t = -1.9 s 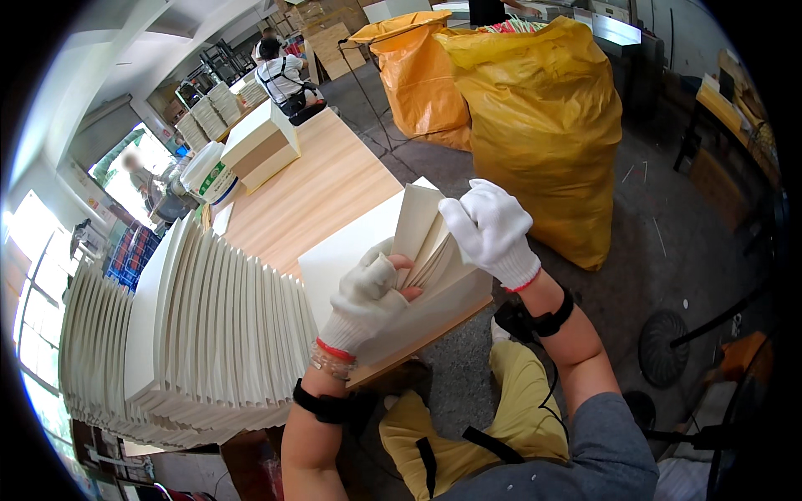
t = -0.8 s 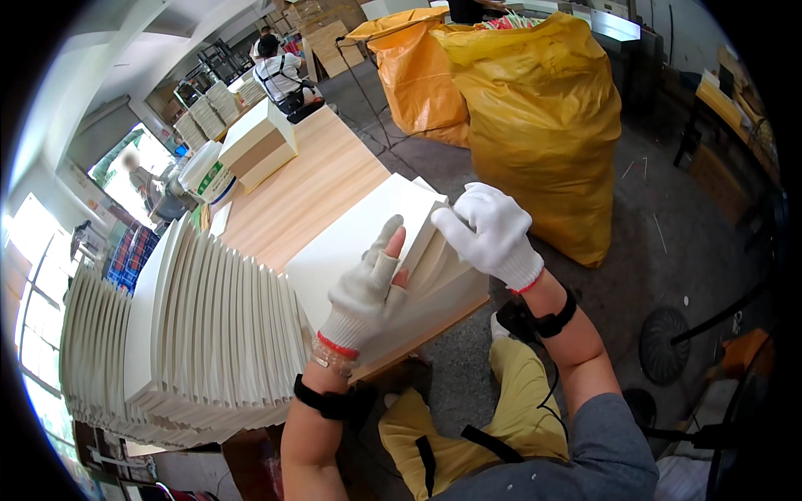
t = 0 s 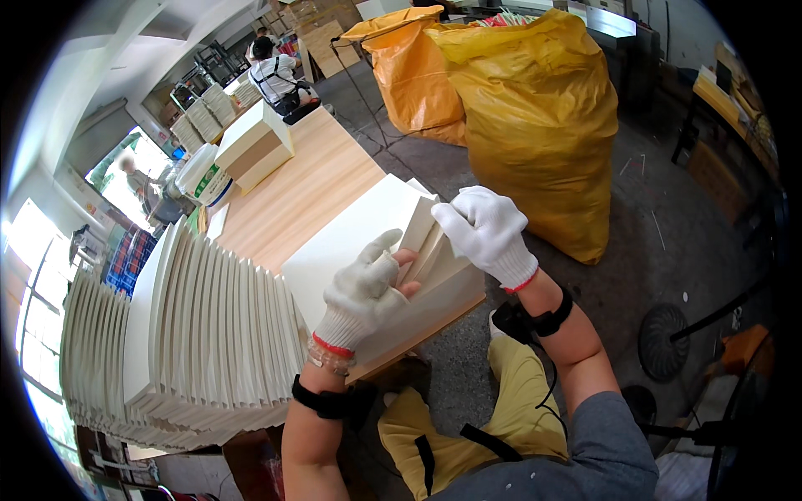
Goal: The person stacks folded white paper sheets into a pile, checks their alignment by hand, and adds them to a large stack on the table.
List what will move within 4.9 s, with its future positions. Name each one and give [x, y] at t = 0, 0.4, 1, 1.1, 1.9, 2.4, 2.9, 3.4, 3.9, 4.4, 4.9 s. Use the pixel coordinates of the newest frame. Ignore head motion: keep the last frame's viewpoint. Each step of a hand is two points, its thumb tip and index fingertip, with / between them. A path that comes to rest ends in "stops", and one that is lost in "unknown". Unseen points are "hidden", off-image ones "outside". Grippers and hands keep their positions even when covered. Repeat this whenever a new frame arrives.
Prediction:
bundle of white paper sheets: [356, 248] [356, 248] [359, 246] [359, 246] [362, 249] [360, 234] [364, 261] [127, 287] [133, 315] stops
bundle of white paper sheets: hidden hidden hidden hidden hidden hidden hidden [367, 273] [367, 273] [367, 273] [364, 257]
left hand: [405, 280]/[409, 257] [405, 287]/[409, 256] [393, 278]/[410, 260] [400, 279]/[409, 261] [415, 279]/[397, 225] [318, 282]/[288, 259] [314, 305]/[311, 287] [115, 361]/[118, 346] [115, 348]/[119, 341] [351, 384]/[347, 371] [403, 288]/[400, 284]
right hand: [437, 210]/[458, 227] [443, 213]/[461, 227] [444, 221]/[453, 223] [445, 219]/[444, 212] [455, 180]/[446, 215] [455, 217]/[443, 203] [469, 242]/[427, 205] [469, 198]/[444, 201] [466, 201]/[447, 202] [484, 223]/[479, 209] [426, 232]/[436, 226]

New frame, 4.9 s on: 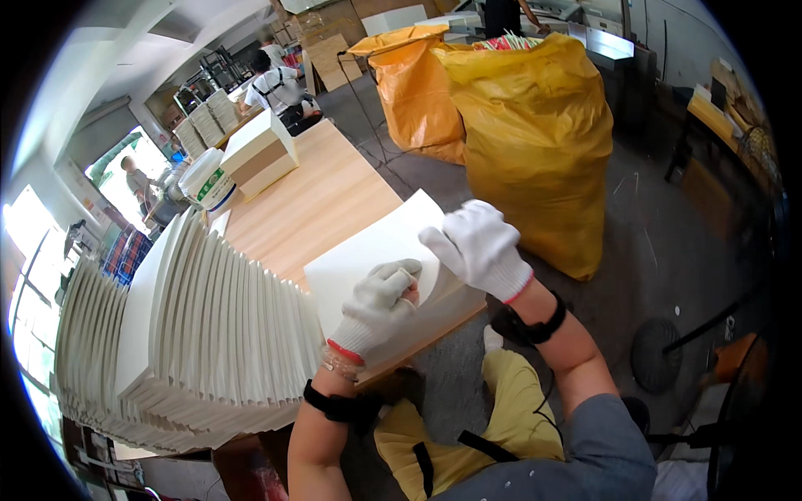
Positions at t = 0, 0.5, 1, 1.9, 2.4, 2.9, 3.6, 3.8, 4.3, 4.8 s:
left hand: [409, 292]/[406, 289] [410, 287]/[400, 264] [405, 293]/[403, 266] [405, 293]/[412, 270] [402, 285]/[413, 267] [415, 290]/[408, 271] [409, 292]/[416, 265] stops
right hand: [434, 239]/[443, 234] [441, 230]/[436, 214] [444, 229]/[437, 212] [443, 229]/[438, 219] [448, 235]/[442, 224] [448, 232]/[444, 224] [440, 227]/[456, 237] [440, 226]/[456, 235] [440, 228]/[459, 241] [445, 228]/[455, 236]

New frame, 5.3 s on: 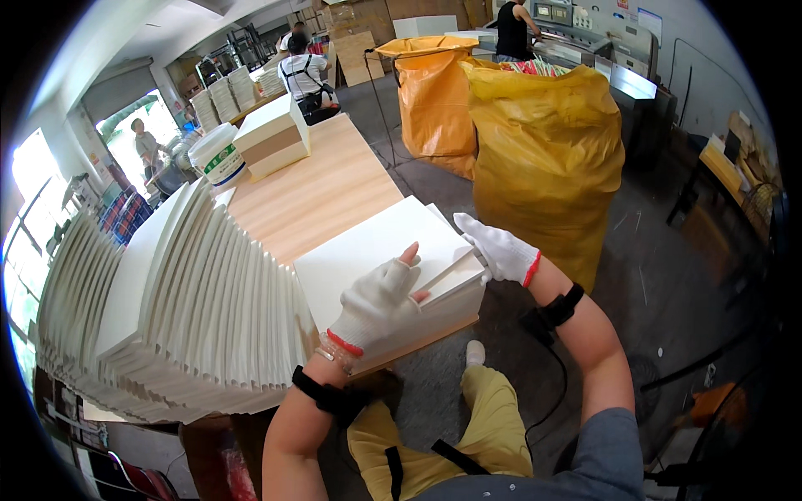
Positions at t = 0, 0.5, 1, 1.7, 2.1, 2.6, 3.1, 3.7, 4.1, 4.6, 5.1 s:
bundle of white paper sheets: [378, 259] [376, 247] [263, 258] [138, 265] [131, 260] stops
bundle of white paper sheets: hidden hidden [368, 311] [368, 311] [368, 311] [388, 262] stops
left hand: [422, 298]/[417, 246] [327, 277]/[295, 248] [199, 333]/[199, 308] [81, 335]/[91, 317] [381, 340]/[392, 328] [404, 301]/[405, 300] [407, 296]/[403, 267] [409, 298]/[411, 273] [409, 305]/[414, 274] [408, 305]/[416, 287] [404, 294]/[419, 279]
right hand: [462, 214]/[450, 248] [469, 244]/[454, 241] [470, 227]/[455, 248] [468, 238]/[455, 250] [474, 268]/[482, 264] [435, 247]/[450, 250] [452, 247]/[446, 234] [451, 248]/[446, 236] [452, 246]/[450, 230] [452, 251]/[449, 232] [454, 246]/[455, 245]

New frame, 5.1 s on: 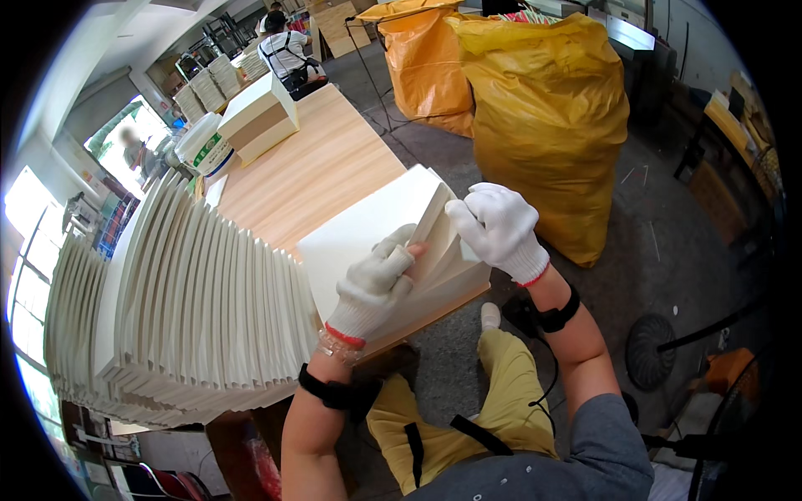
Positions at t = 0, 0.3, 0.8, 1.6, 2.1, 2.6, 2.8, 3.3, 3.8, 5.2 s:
bundle of white paper sheets: [372, 238] [366, 238] [367, 236] [369, 235] [368, 235] [370, 235] [369, 236] [369, 237] [382, 237] [116, 269]
left hand: [404, 268]/[418, 251] [418, 274]/[410, 248] [412, 266]/[420, 244] [410, 271]/[422, 250] [406, 267]/[424, 246] [409, 270]/[426, 250] [421, 275]/[425, 252] [421, 266]/[432, 237] [432, 260]/[430, 226] [77, 312]/[91, 307]
right hand: [453, 212]/[454, 210] [457, 213]/[451, 204] [449, 209]/[459, 219] [450, 205]/[467, 223] [477, 225]/[492, 234] [454, 215]/[456, 218] [456, 212]/[458, 218] [495, 197]/[485, 205] [469, 197]/[460, 202] [466, 197]/[458, 213]

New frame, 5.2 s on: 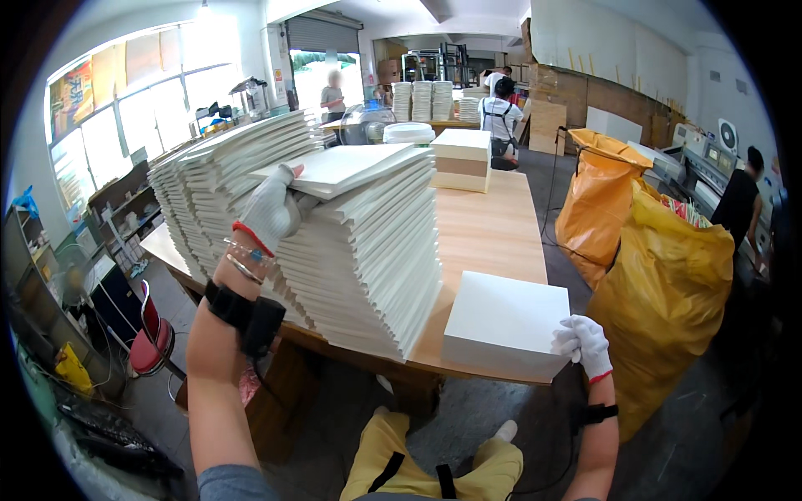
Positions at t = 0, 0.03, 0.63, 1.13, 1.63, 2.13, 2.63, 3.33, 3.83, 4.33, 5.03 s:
left hand: [291, 157]/[298, 166] [287, 159]/[296, 167] [498, 346]/[512, 339] [517, 337]/[516, 333] [512, 339]/[530, 316] [518, 336]/[530, 321] [516, 347]/[527, 325] [518, 339]/[527, 329] [518, 349]/[524, 328] [516, 339]/[534, 331] [519, 343]/[533, 332]
right hand: [577, 317]/[564, 325] [577, 317]/[564, 325] [565, 350]/[569, 357] [560, 312]/[564, 312] [567, 316]/[567, 308] [568, 319]/[570, 309] [567, 320]/[570, 308] [566, 321]/[567, 315] [569, 320]/[569, 320] [568, 316]/[566, 328] [567, 314]/[566, 331]

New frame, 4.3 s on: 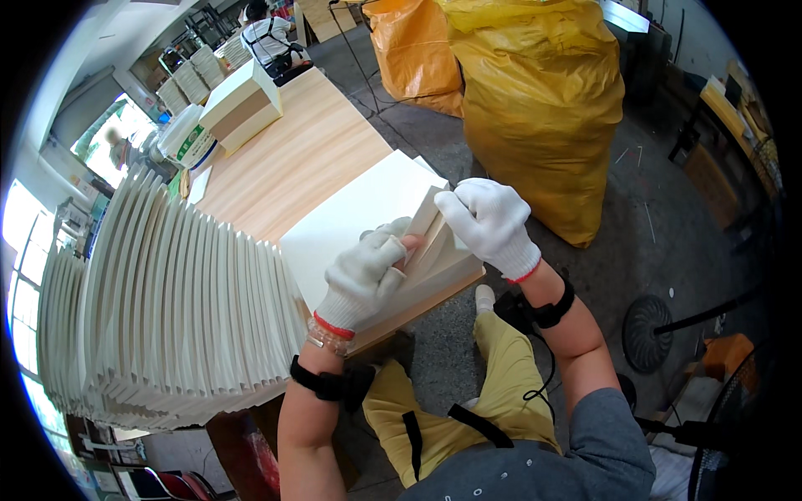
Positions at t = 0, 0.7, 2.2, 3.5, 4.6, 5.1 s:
bundle of white paper sheets: [356, 225] [357, 227] [366, 215] [110, 261] [85, 277] [85, 277]
left hand: [401, 265]/[416, 240] [409, 266]/[415, 243] [346, 257]/[321, 224] [83, 361]/[72, 347] [405, 276]/[394, 268] [403, 279]/[404, 241]
right hand: [442, 199]/[452, 211] [439, 197]/[455, 214] [448, 201]/[440, 198] [466, 193]/[453, 199] [438, 209]/[436, 197] [446, 210]/[437, 193]

